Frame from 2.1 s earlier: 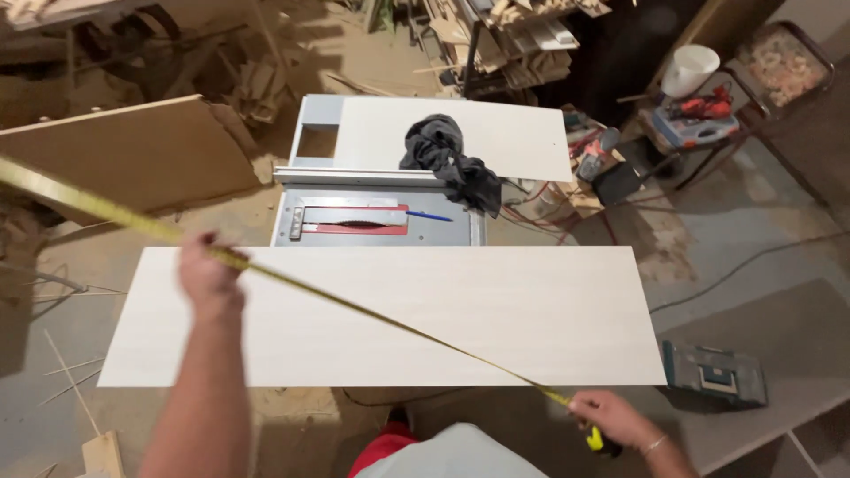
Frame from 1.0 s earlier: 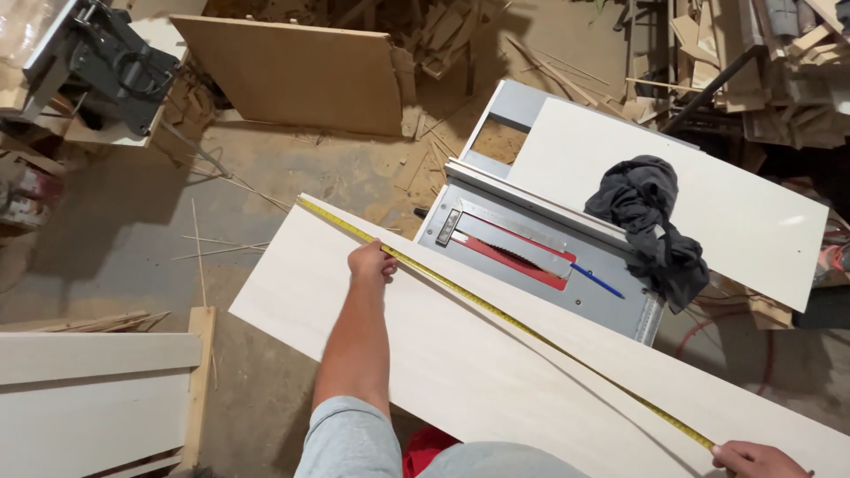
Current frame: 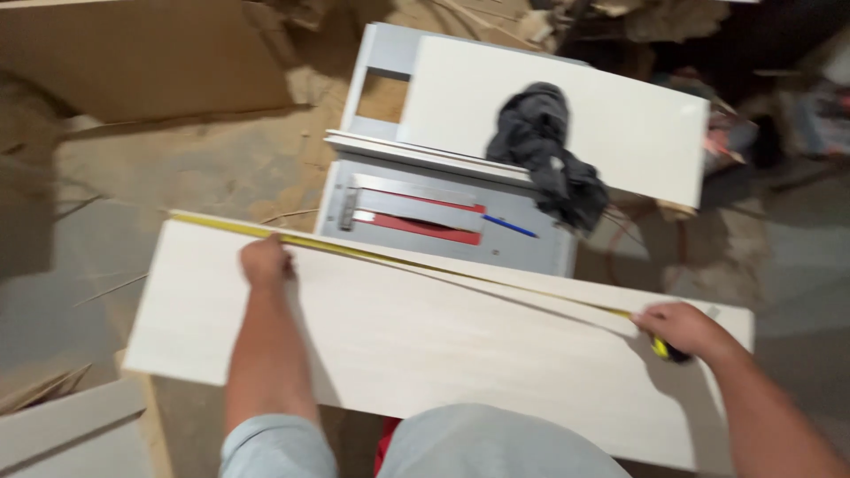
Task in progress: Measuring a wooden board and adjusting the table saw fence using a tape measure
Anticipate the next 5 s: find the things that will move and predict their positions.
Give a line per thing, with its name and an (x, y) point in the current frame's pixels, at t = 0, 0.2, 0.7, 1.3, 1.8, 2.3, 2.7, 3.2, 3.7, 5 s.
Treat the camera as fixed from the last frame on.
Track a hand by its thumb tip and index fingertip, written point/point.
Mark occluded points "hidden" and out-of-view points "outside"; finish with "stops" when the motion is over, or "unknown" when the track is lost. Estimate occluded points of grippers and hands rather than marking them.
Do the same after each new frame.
yellow and black tape measure: (669, 349) (658, 332) (646, 323) (648, 316) (672, 318) (687, 321) (685, 321) (677, 325) (654, 325) (642, 328)
left hand: (279, 259)/(287, 261) (292, 234)/(273, 234) (453, 301)/(436, 268) (465, 307)/(448, 270) stops
right hand: (635, 317)/(651, 335) (624, 304)/(634, 316) (612, 294)/(628, 307) (621, 293)/(633, 305) (646, 294)/(673, 305) (660, 294)/(685, 308) (661, 294)/(676, 312) (654, 294)/(669, 311) (636, 291)/(651, 310) (626, 291)/(637, 304)

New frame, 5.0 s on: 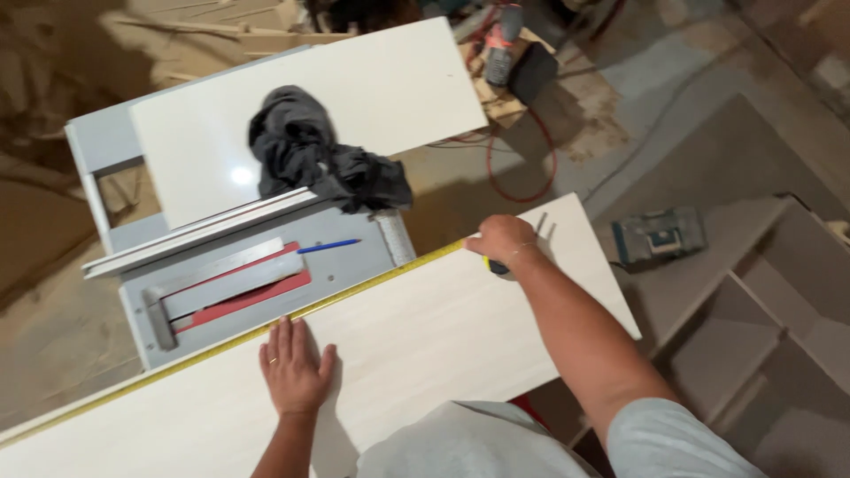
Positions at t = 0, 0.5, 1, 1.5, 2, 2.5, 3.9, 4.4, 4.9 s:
yellow and black tape measure: (498, 266) (510, 249) (519, 237) (506, 249) (501, 254) (500, 252) (506, 244) stops
left hand: (329, 348)/(298, 320) (334, 349)/(298, 322) (329, 351)/(290, 323) (250, 339)/(203, 335) (447, 327)/(440, 288) (466, 292)/(454, 249) (471, 292)/(459, 250) stops

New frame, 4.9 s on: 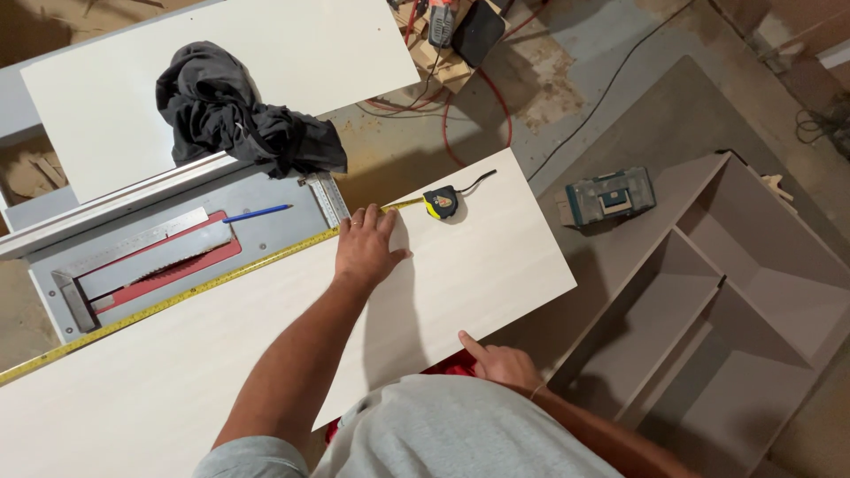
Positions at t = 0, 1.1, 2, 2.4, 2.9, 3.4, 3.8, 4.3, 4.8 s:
yellow and black tape measure: (441, 202) (441, 202) (441, 202) (441, 202) (441, 202) (441, 202) (441, 202) (435, 199) (422, 215)
left hand: (409, 253)/(391, 210) (409, 253)/(392, 211) (409, 256)/(394, 213) (409, 257)/(394, 214) (408, 257)/(394, 213) (407, 257)/(393, 214) (406, 257)/(392, 214) (406, 252)/(395, 213) (305, 252)/(301, 257)
right hand: (476, 373)/(462, 332) (482, 369)/(463, 332) (441, 283)/(426, 269) (440, 283)/(417, 261) (456, 264)/(436, 243) (531, 220)/(523, 195) (523, 227)/(523, 196) (437, 218)/(421, 180) (421, 237)/(406, 207)

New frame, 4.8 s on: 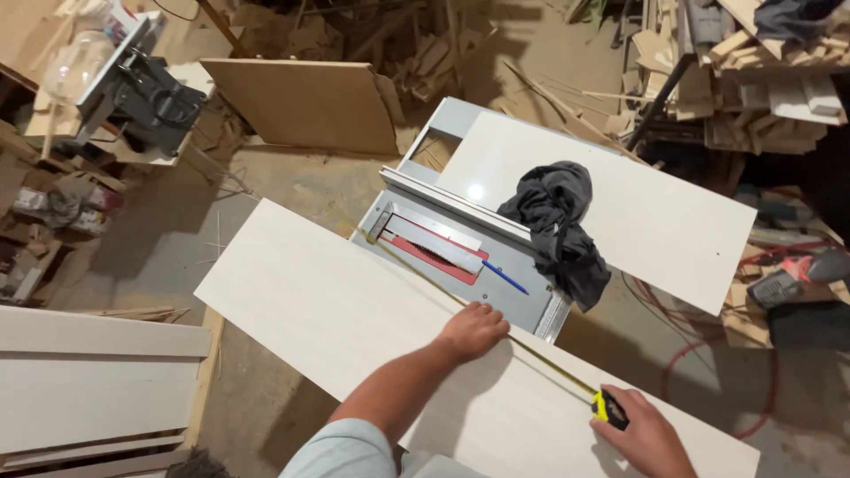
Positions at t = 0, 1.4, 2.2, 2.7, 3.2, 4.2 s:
yellow and black tape measure: (611, 409) (408, 363) stops
long white board: (458, 378) (458, 378) (392, 339) (387, 342) (367, 324) (378, 327)
blue pen: (505, 276) (505, 276) (505, 276) (505, 276) (505, 276) (458, 326)
left hand: (504, 333)/(498, 332) (379, 334)/(382, 306) (298, 313)/(269, 304) (256, 331)/(268, 352) (244, 310)/(255, 326) (387, 228)/(381, 225)
right hand: (593, 422)/(603, 388) (396, 380)/(410, 341) (545, 311)/(560, 342) (609, 349)/(614, 390) (580, 324)/(583, 363) (476, 345)/(474, 340)

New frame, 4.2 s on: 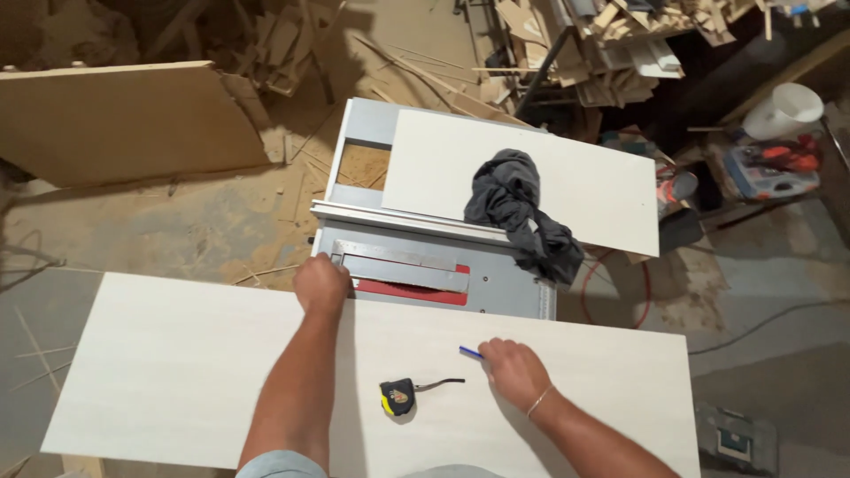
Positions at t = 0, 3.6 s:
blue pen: (474, 353) outside
metal try square: (369, 252) outside
left hand: (338, 269)/(327, 267) outside
right hand: (492, 362)/(487, 358) outside

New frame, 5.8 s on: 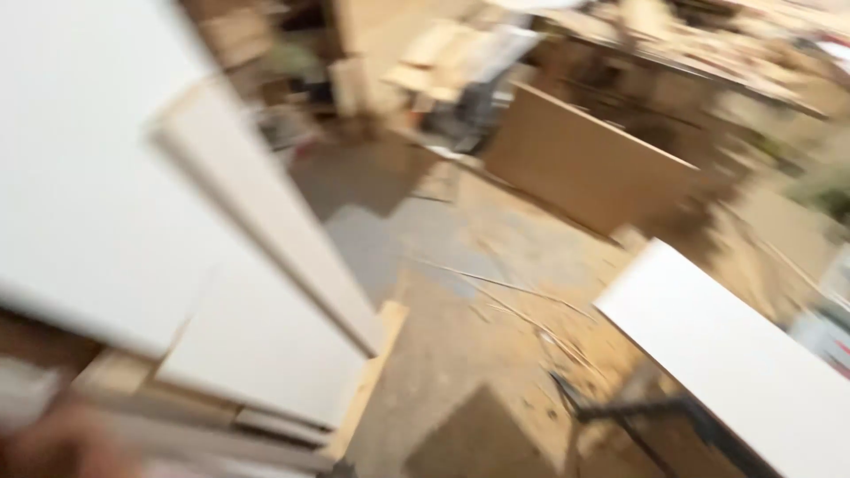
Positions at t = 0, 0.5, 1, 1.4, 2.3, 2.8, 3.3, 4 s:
long narrow beige wooden strip: (272, 219) (417, 301) (591, 399) outside outside outside outside outside

